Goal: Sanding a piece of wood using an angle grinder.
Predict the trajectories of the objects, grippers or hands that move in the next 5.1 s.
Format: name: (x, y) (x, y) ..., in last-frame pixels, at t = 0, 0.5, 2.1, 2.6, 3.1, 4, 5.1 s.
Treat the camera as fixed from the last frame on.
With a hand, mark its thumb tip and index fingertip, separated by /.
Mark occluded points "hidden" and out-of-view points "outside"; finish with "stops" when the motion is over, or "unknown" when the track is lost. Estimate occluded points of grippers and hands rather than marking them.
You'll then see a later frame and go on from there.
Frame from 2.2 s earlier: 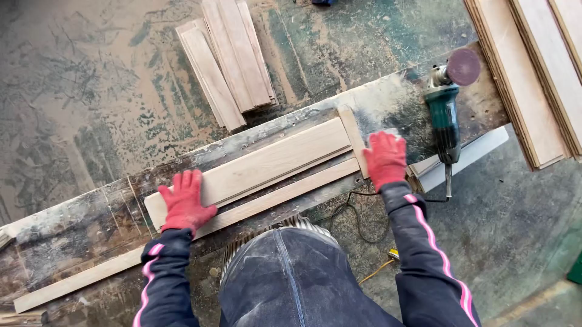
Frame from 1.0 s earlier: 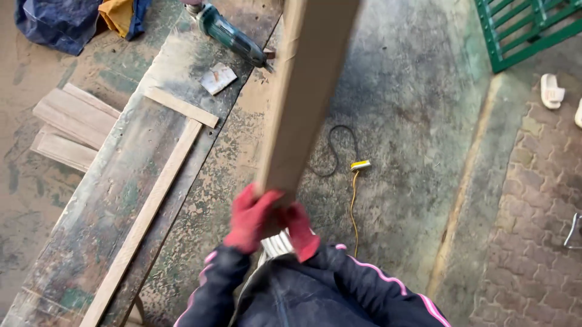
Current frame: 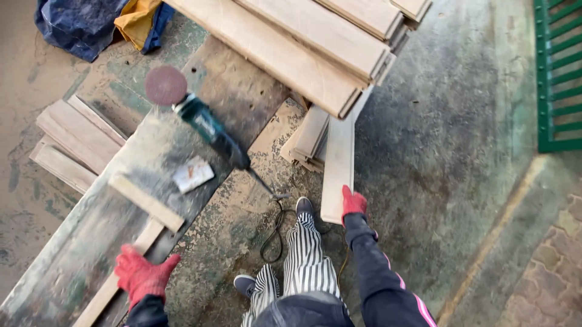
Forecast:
short pale wooden plank: (339, 159) (315, 156) (331, 132) stops
pale bevelled wooden plank: (259, 47) (259, 47) (227, 114) (245, 93) outside outside outside
left hand: (176, 257)/(126, 248) (166, 280)/(118, 270) outside outside outside outside outside
right hand: (345, 188)/(347, 198) (322, 166)/(320, 166) (289, 161)/(293, 113) (296, 95)/(290, 90) (247, 289)/(206, 267) outside (150, 240)/(137, 220)

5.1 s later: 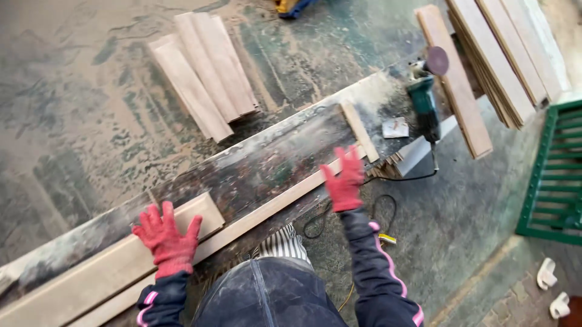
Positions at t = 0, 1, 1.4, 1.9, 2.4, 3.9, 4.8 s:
pale bevelled wooden plank: (102, 271) (40, 317) (109, 304) stops
teal angle grinder with sanding disc: (425, 98) (340, 221) (288, 296) outside outside outside outside
left hand: (200, 219)/(168, 202) (193, 232)/(146, 238) outside/(264, 283) outside outside outside/(157, 315) outside/(159, 305)
right hand: (319, 167)/(337, 147) (364, 142)/(360, 126) (310, 264)/(281, 264) outside outside outside outside

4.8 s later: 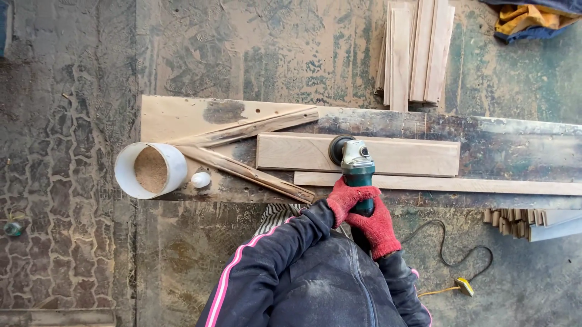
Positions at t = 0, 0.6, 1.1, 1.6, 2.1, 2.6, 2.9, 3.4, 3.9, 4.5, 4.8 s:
teal angle grinder with sanding disc: (358, 182) (338, 180) (337, 178) (324, 174) (323, 176) (371, 183) (355, 182) (339, 181) (302, 180) (287, 177) (305, 177)
left hand: (385, 191)/(366, 181) (361, 186)/(344, 178) (358, 183)/(342, 177) (344, 177)/(330, 172) (344, 177)/(330, 174) (391, 204)/(377, 186) (375, 204)/(359, 186) (351, 195)/(346, 189) (317, 190)/(315, 188) (308, 193)/(300, 185) (314, 184)/(315, 184)
right hand: (340, 215)/(358, 202) (325, 218)/(343, 199) (322, 217)/(340, 199) (312, 215)/(329, 196) (313, 216)/(331, 197) (353, 211)/(367, 200) (341, 215)/(354, 200) (322, 214)/(336, 202) (294, 216)/(311, 199) (278, 214)/(296, 196) (285, 210)/(304, 197)

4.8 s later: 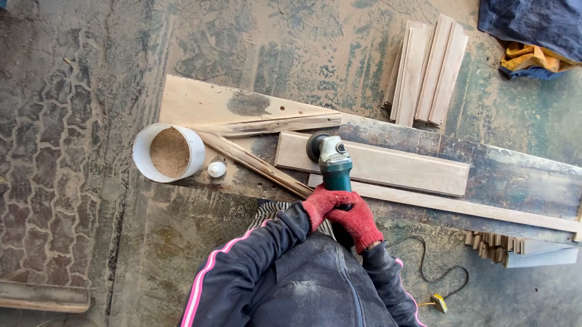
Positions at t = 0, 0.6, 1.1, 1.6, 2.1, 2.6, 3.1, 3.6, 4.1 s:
teal angle grinder with sanding disc: (337, 181) (354, 180) (348, 184) (347, 183) (334, 179) (324, 176) (313, 170) (316, 176) (326, 176)
left hand: (345, 189)/(343, 189) (368, 201)/(358, 189) (364, 199)/(354, 192) (353, 188)/(350, 183) (348, 182)/(336, 177) (339, 180)/(326, 176) (329, 173)/(314, 169) (330, 178)/(318, 175) (339, 180)/(326, 175)
right hand: (318, 211)/(335, 200) (336, 211)/(348, 200) (333, 216)/(347, 203) (326, 214)/(345, 198) (316, 210)/(333, 195) (303, 208)/(321, 191) (296, 207)/(314, 189) (301, 211)/(319, 192) (309, 211)/(326, 195)

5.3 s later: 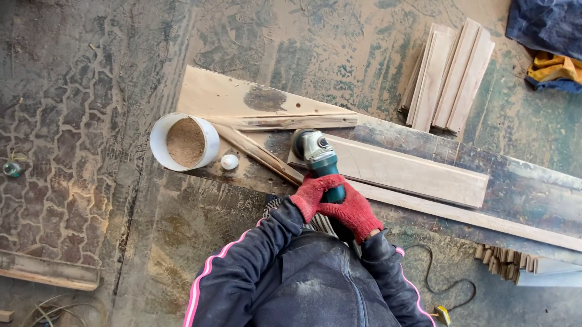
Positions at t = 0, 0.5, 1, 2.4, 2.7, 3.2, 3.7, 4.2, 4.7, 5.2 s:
teal angle grinder with sanding disc: (326, 174) (340, 177) (378, 190) (395, 198) (360, 188) (340, 182) (399, 196) (371, 186) (385, 201) (378, 200)
left hand: (341, 178)/(328, 172) (357, 184)/(346, 177) (394, 201)/(382, 189) (412, 211)/(399, 199) (375, 199)/(362, 187) (355, 190)/(344, 182) (416, 209)/(403, 197) (388, 199)/(372, 189) (405, 215)/(388, 203) (402, 215)/(385, 202)
right hand: (309, 206)/(329, 188) (322, 208)/(341, 195) (355, 217)/(371, 211) (369, 223)/(387, 218) (338, 217)/(356, 205) (325, 214)/(342, 197) (373, 222)/(388, 216) (359, 218)/(373, 205) (365, 225)/(381, 216) (358, 225)/(375, 215)

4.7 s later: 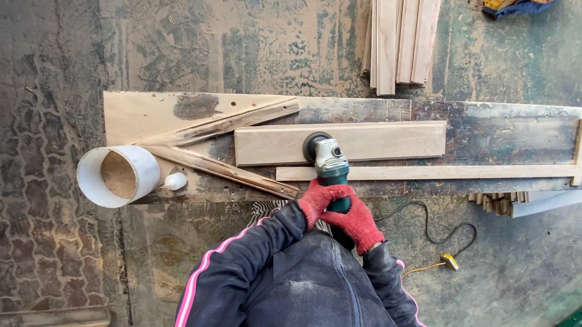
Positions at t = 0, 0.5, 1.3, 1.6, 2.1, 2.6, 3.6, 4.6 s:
teal angle grinder with sanding disc: (334, 181) (325, 183) (332, 172) (282, 176) (330, 171) (298, 168) (363, 173) (346, 176)
left hand: (354, 190)/(340, 180) (348, 192)/(335, 182) (349, 183)/(336, 173) (302, 179)/(291, 174) (349, 181)/(339, 170) (317, 175)/(307, 167) (381, 183)/(368, 171) (368, 186)/(356, 176)
right hand: (317, 212)/(336, 196) (309, 214)/(329, 197) (312, 208)/(331, 193) (276, 217)/(294, 190) (314, 207)/(331, 193) (283, 206)/(303, 188) (340, 200)/(356, 193) (330, 207)/(346, 196)

